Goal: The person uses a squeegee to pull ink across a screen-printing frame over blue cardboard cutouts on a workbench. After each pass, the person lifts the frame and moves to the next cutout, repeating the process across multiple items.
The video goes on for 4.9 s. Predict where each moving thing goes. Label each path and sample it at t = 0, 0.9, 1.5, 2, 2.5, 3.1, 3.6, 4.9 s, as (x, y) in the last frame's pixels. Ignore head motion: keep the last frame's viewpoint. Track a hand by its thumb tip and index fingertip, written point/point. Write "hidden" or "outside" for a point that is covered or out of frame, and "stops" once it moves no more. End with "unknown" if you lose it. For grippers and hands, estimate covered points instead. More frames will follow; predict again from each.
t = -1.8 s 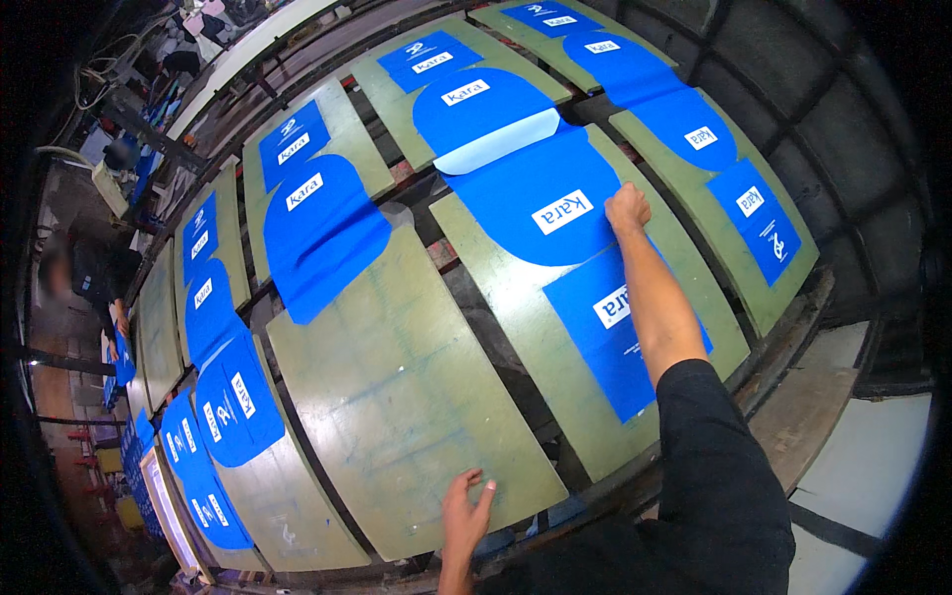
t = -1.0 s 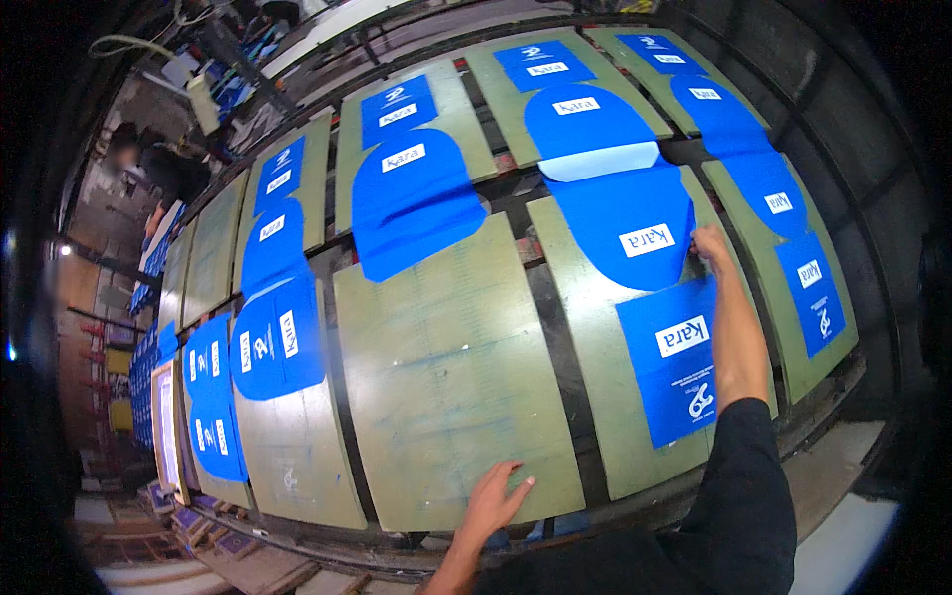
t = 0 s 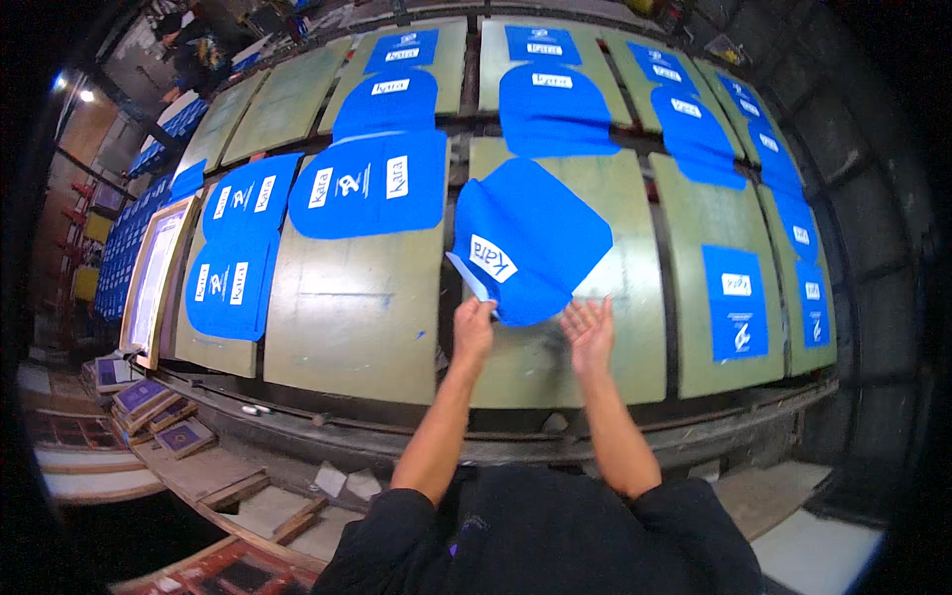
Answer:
large rounded blue Kara panel: (531, 242) (396, 326) (363, 305) (362, 314) stops
blue rectangle with anniversary logo: (739, 330) (739, 330) (739, 330) (739, 330) (725, 325) (748, 320) (460, 251) (337, 326)
left hand: (492, 301)/(499, 303) (292, 330)/(303, 336) (258, 333)/(251, 335) (376, 368)/(362, 363) (449, 433)/(430, 428) (371, 448)/(354, 443) (275, 418)/(257, 415) (276, 414)/(259, 407)
right hand: (601, 301)/(586, 300) (474, 323)/(491, 303) (463, 298)/(485, 281) (747, 334)/(757, 335) (759, 329)/(766, 329) (770, 307)/(772, 299) (436, 234)/(436, 225) (318, 382)/(333, 354)

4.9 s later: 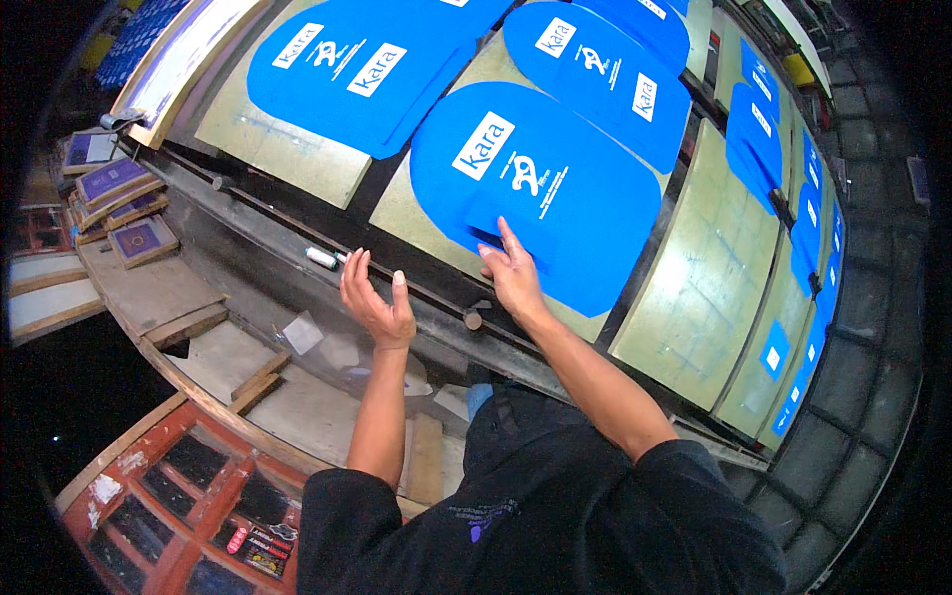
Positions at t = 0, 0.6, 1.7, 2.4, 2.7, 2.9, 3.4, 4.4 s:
blue rectangle with anniversary logo: (524, 190) (525, 170) stops
small blue Kara rectangle: (775, 353) (775, 353) (753, 326) (764, 335) (802, 348) (801, 343) (713, 187) (596, 202)
left hand: (400, 274)/(367, 252) (393, 264)/(355, 248) (541, 462)/(532, 466) (503, 495)/(493, 497) (496, 445)/(484, 443) (437, 369)/(432, 368) (337, 271)/(338, 282) (327, 255)/(329, 269)
right hand: (480, 250)/(503, 221) (507, 295)/(505, 273) (774, 349)/(775, 352) (789, 355)/(794, 351) (826, 363)/(826, 354) (831, 346)/(829, 331) (774, 235)/(770, 208) (547, 304)/(553, 274)

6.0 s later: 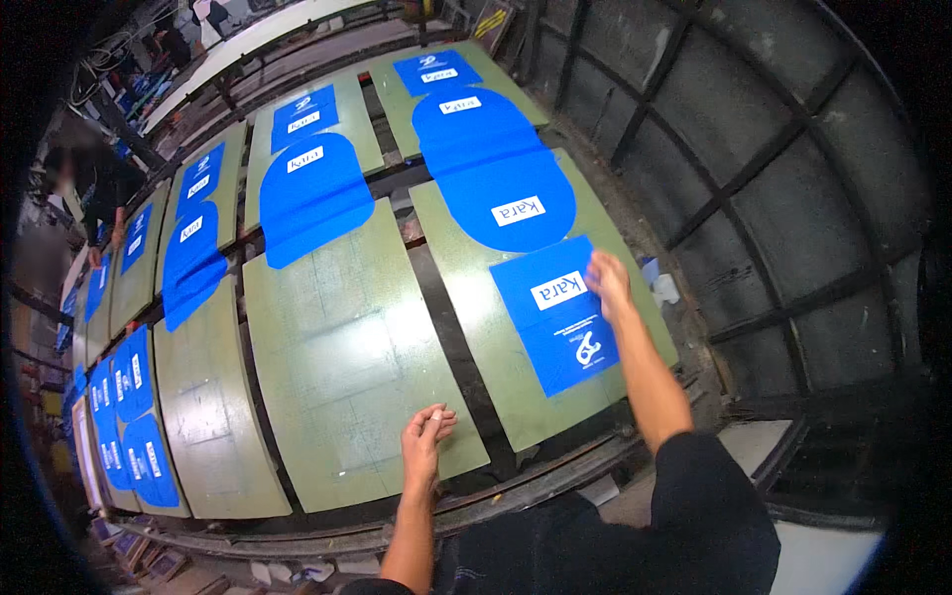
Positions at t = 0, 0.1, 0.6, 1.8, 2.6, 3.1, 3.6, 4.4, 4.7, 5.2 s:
large rounded blue Kara panel: (506, 193) (506, 193) (506, 196) (223, 347) (218, 372) (210, 379) stops
blue rectangle with anniversary logo: (576, 351) (576, 351) (576, 351) (576, 351) (576, 351) (576, 351) (583, 350) (276, 462) (177, 387) (197, 387)
left hand: (440, 410)/(446, 404) (456, 393)/(465, 389) (550, 258)/(558, 265) (155, 378)/(162, 367) (170, 424)/(160, 432) (338, 467)/(327, 457) (560, 449)/(560, 447) (245, 477)/(249, 474) (146, 405)/(151, 397) (183, 413)/(187, 412)
right hand: (593, 263)/(595, 258) (577, 214)/(583, 213) (566, 198)/(571, 203) (317, 345)/(321, 350) (507, 416)/(511, 418) (624, 330)/(640, 322) (618, 326)/(621, 331) (293, 504)/(294, 499) (315, 481)/(320, 479) (376, 452)/(381, 454)

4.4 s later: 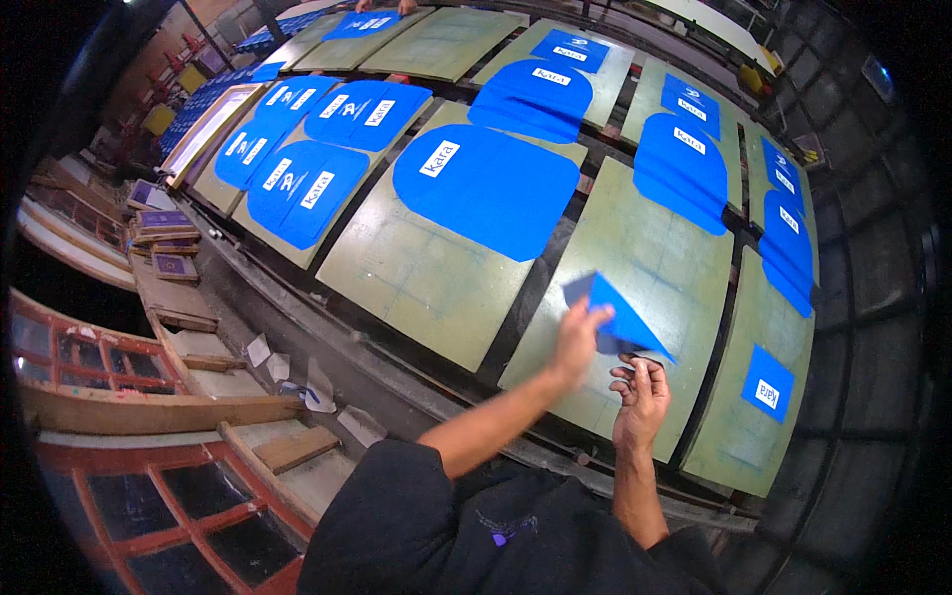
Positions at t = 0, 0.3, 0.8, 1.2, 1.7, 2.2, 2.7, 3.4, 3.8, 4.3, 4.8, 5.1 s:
blue rectangle with anniversary logo: (619, 317) (533, 162) (474, 174) stops
small blue Kara rectangle: (769, 385) (769, 385) (769, 385) (769, 385) (769, 385) (756, 372) (771, 378) (595, 182) (559, 152) (531, 194) (488, 185) (488, 185)
left hand: (607, 304)/(611, 306) (503, 138)/(514, 140) (445, 178)/(446, 182) (438, 175)/(439, 182) (453, 219)/(433, 228) (462, 433)/(455, 438) (483, 545)/(481, 556) (353, 510)/(357, 512) (315, 459)/(319, 462) (296, 446)/(300, 451) (248, 383)/(252, 392) (195, 327)/(199, 331)
right hand: (640, 365)/(638, 361) (639, 360)/(635, 361) (652, 375)/(649, 379) (664, 384)/(660, 388) (748, 415)/(746, 418) (783, 385)/(790, 391) (793, 360)/(796, 373) (632, 158)/(628, 165) (567, 182)/(567, 182) (530, 224)/(532, 227) (353, 201)/(364, 200) (186, 218)/(191, 215)

